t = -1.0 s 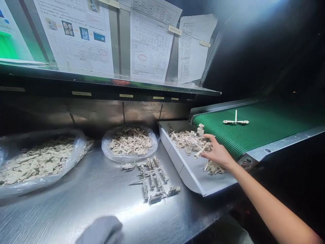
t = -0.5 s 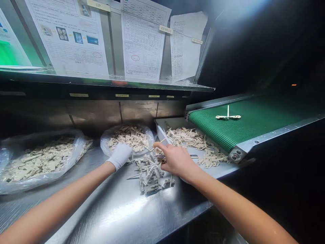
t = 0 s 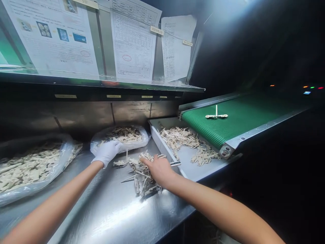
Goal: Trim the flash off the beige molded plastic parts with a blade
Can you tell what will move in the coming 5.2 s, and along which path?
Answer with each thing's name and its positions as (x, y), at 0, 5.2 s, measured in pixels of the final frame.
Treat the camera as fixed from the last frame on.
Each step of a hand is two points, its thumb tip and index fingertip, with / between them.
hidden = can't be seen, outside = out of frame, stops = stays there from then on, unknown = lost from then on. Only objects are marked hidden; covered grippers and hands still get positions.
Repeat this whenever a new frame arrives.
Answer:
left hand: (121, 149)/(119, 146) (126, 226)/(132, 216)
right hand: (152, 170)/(142, 159) (146, 194)/(139, 182)

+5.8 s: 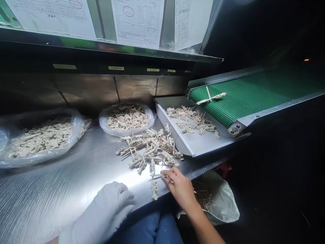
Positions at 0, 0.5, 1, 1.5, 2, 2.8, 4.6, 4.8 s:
beige T-shaped plastic runner: (154, 178) (171, 179) (163, 191) (157, 193) (165, 195) (193, 202) hidden hidden
beige tubular plastic part: hidden hidden (158, 199) (160, 211) (163, 214) (168, 220) (150, 194) (151, 196)
small metal trimming blade: hidden (192, 183) (191, 208) (184, 201) (179, 197) hidden hidden (160, 197)
left hand: (132, 204)/(133, 203) (168, 216)/(168, 232) (161, 197)/(156, 208) (161, 200)/(156, 214) unknown
right hand: (164, 175)/(161, 173) (177, 176)/(175, 178) (173, 193)/(166, 191) (162, 190)/(166, 206) (168, 188)/(169, 203) (195, 196)/(189, 208) (164, 201)/(161, 179) (159, 207)/(156, 181)

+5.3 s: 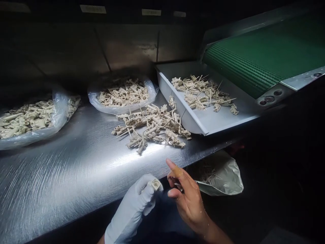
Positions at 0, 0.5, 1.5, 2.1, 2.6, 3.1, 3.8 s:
beige tubular plastic part: (156, 185) (158, 190) (152, 192) (153, 189) (151, 202) (151, 183) (146, 193)
small metal trimming blade: (177, 186) hidden hidden hidden hidden (158, 185) (157, 190)
left hand: (156, 180)/(160, 192) (160, 185)/(160, 204) (154, 190)/(156, 199) (155, 185)/(153, 204) (163, 204)/(150, 211) (150, 179)/(153, 214) (148, 188)/(152, 200)
right hand: (171, 193)/(164, 162) (162, 194)/(156, 172) (162, 190)/(155, 171) (162, 191)/(154, 171) (160, 195)/(152, 175) (167, 183)/(156, 182) (164, 193)/(152, 179)

